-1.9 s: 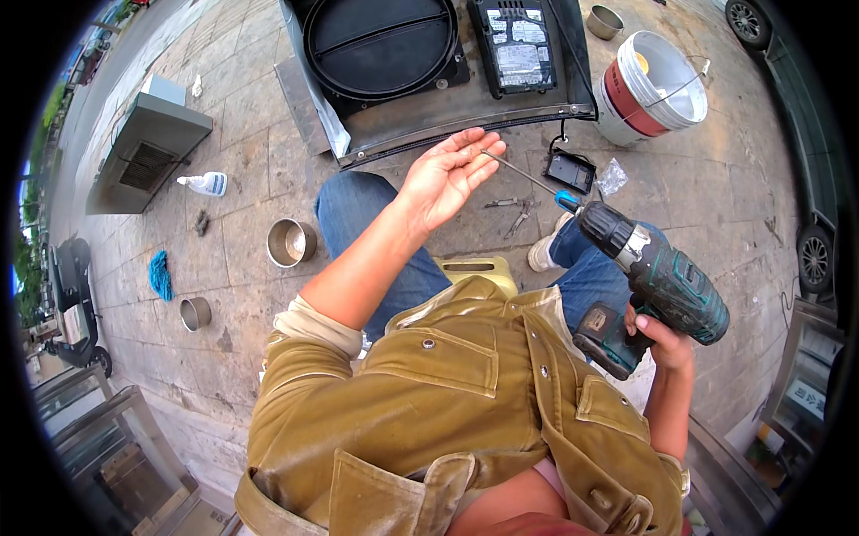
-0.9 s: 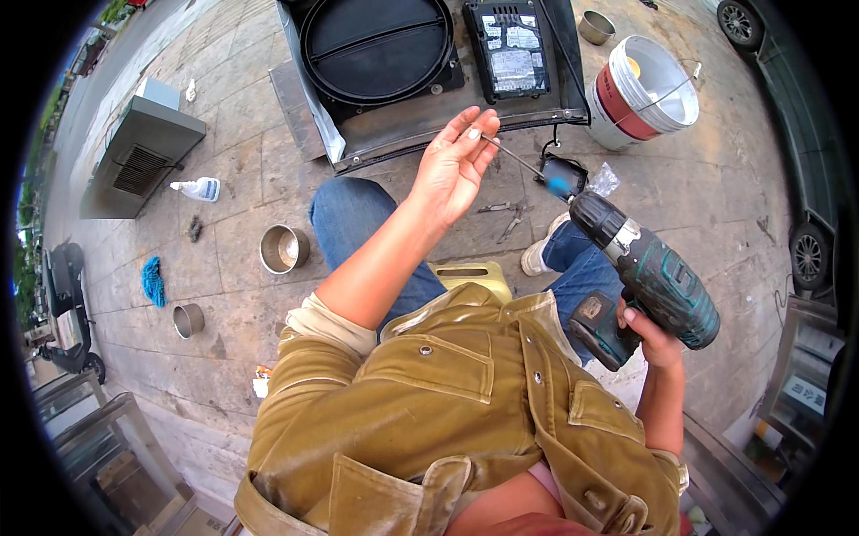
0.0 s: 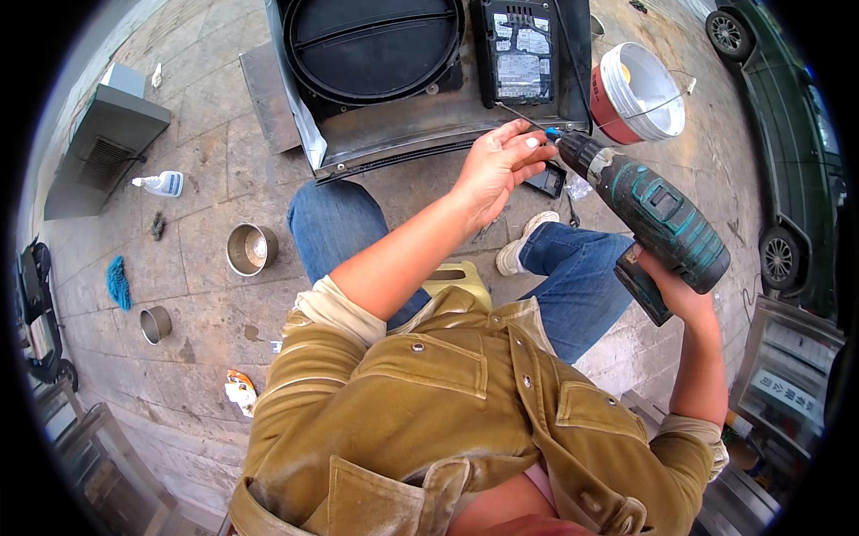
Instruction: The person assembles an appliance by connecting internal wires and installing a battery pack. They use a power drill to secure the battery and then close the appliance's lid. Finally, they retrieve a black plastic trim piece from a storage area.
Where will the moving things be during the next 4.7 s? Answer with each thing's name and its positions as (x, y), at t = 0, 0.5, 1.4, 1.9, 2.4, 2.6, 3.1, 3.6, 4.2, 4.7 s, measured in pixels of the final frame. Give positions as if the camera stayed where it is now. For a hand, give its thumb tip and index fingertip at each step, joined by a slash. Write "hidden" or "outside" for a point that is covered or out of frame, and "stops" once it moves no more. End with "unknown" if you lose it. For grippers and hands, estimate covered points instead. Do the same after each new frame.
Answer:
teal and black cordless drill: (655, 221) (656, 189) (650, 228) (648, 230) (646, 231) (664, 215) (679, 249) (662, 301) (656, 304) (683, 268)
small metal screw: hidden hidden hidden hidden hidden (492, 207) (504, 209) (507, 164) (508, 162) (567, 109)
left hand: (535, 135)/(535, 128) (553, 225)/(560, 213) (415, 235)/(411, 229) (418, 236)/(404, 235) (433, 231)/(431, 228) (488, 207)/(490, 205) (496, 201)/(502, 200) (506, 152)/(511, 167) (513, 147)/(507, 165) (561, 133)/(575, 154)
right hand: (637, 255)/(641, 232) (662, 234)/(668, 199) (687, 224)/(680, 211) unknown

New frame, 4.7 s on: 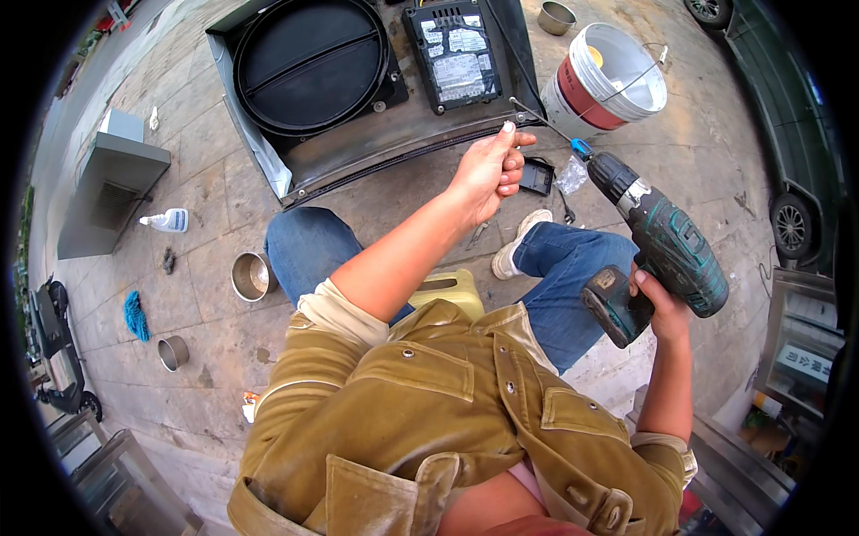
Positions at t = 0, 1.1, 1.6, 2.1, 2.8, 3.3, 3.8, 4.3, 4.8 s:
teal and black cordless drill: (667, 248) (658, 212) (661, 203) (666, 163) (688, 218) (683, 288) (685, 287) (684, 248) (641, 27)
small metal screw: (513, 99) (504, 95) (501, 94) (497, 92) hidden hidden hidden hidden hidden
small metal screw: hidden hidden hidden hidden hidden (439, 144) (432, 143) (439, 90) (408, 8)
left hand: (509, 125)/(532, 144) (552, 131)/(551, 126) (547, 128)/(547, 123) (468, 212)/(470, 210) (468, 192)/(475, 193) (428, 136)/(440, 132) (419, 138)/(433, 132) (424, 91)/(437, 89) (438, 11)/(432, 7)
right hand: (639, 274)/(639, 266) (633, 237)/(630, 233) (634, 230)/(636, 225) (661, 210)/(660, 183) (660, 248)/(662, 223) (657, 336)/(656, 288) (654, 334)/(653, 287) (651, 288)/(654, 266) (641, 103)/(643, 95)

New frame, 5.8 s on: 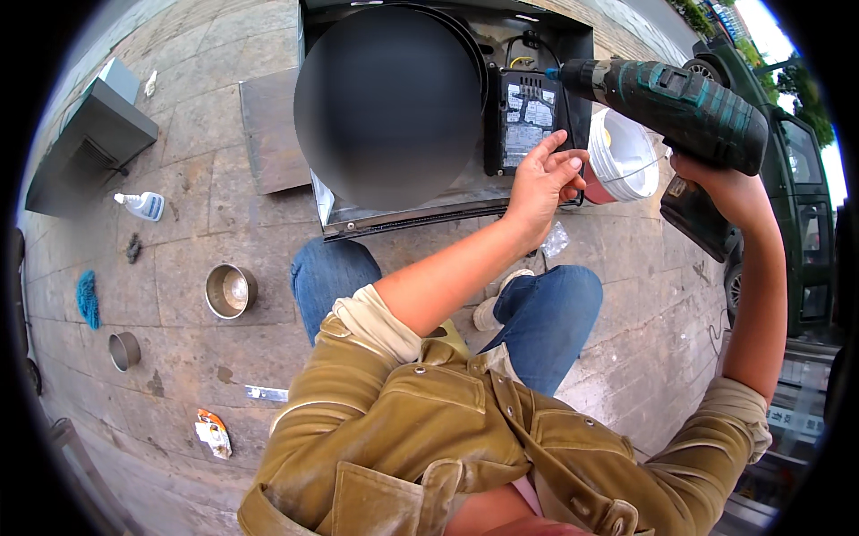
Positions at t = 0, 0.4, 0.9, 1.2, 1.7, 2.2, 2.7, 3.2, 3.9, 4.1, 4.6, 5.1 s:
teal and black cordless drill: (687, 118) (725, 173) (629, 319) (570, 338) (545, 348) (554, 352) stops
black and steel range hood: (450, 118) (450, 118) (450, 118) (450, 118) (450, 118) (450, 118) (446, 114) (450, 99) (433, 133) (447, 122) (451, 119) (453, 107)
left hand: (580, 160)/(565, 135) (506, 231)/(500, 190) (477, 287)/(474, 260) (484, 300)/(481, 278) (457, 286)/(449, 269) (348, 214)/(360, 202) (328, 225)/(302, 219) (423, 238)/(424, 205) (413, 272)/(421, 254) (416, 252)/(420, 234) (413, 244)/(414, 222) (423, 227)/(417, 205)
right hand: (682, 163)/(684, 152) (701, 200)/(704, 190) (643, 333)/(633, 317) (588, 350)/(570, 336) (563, 351)/(553, 341) (627, 259)/(616, 246) (560, 182)/(552, 181) (567, 186)/(559, 182) (555, 244)/(547, 232) (555, 229)/(550, 220) (537, 202)/(526, 208) (540, 195)/(535, 200)

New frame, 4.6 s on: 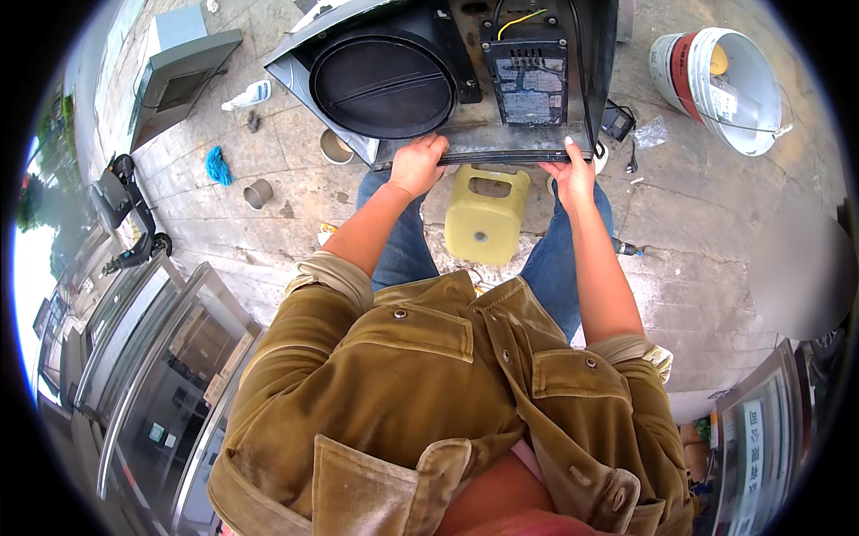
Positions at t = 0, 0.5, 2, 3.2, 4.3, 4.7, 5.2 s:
black and steel range hood: (463, 74) (468, 64) outside hidden outside outside outside
right hand: (566, 140)/(564, 136) (571, 134)/(570, 134) outside (303, 20)/(320, 22) outside outside outside

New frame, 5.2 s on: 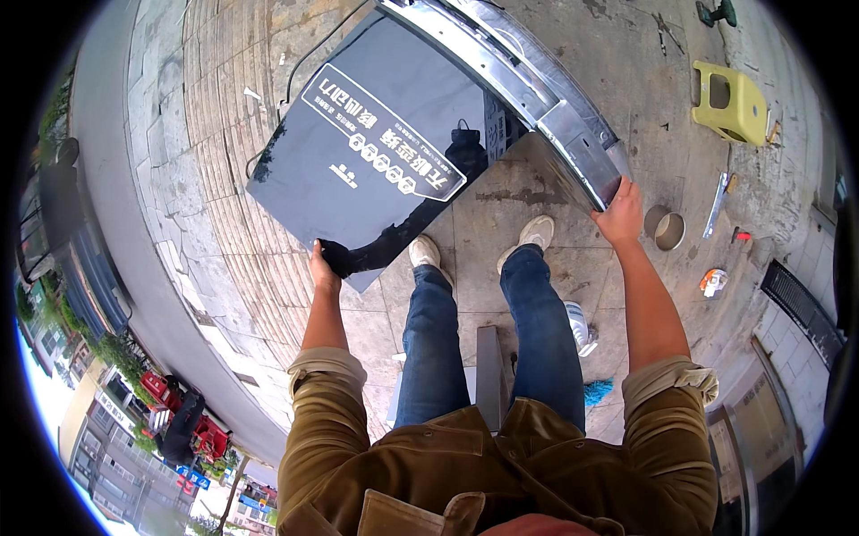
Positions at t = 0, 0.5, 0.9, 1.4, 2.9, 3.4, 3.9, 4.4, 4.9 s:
black and steel range hood: (423, 134) (430, 142) (429, 101) (429, 101) (429, 101) (429, 101) hidden hidden hidden
left hand: (318, 241)/(331, 243) (332, 240)/(351, 238) (336, 302)/(331, 302) (364, 381)/(365, 380) (668, 37)/(655, 48) unknown
right hand: (599, 211)/(624, 179) (590, 212)/(613, 181) (597, 267)/(627, 237) (653, 393)/(675, 372) (828, 202)/(821, 196) unknown

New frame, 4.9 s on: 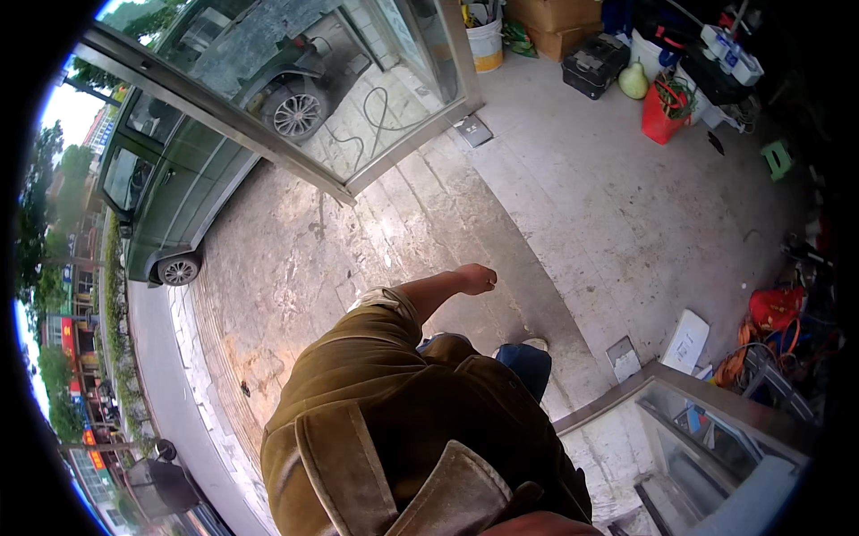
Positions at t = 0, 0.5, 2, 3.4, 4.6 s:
left hand: (490, 289)/(490, 283) (447, 267)/(443, 268) (737, 118)/(734, 119) (805, 120)/(804, 122) unknown
right hand: (551, 448)/(548, 449) (676, 306)/(672, 303) (808, 280)/(805, 284) unknown

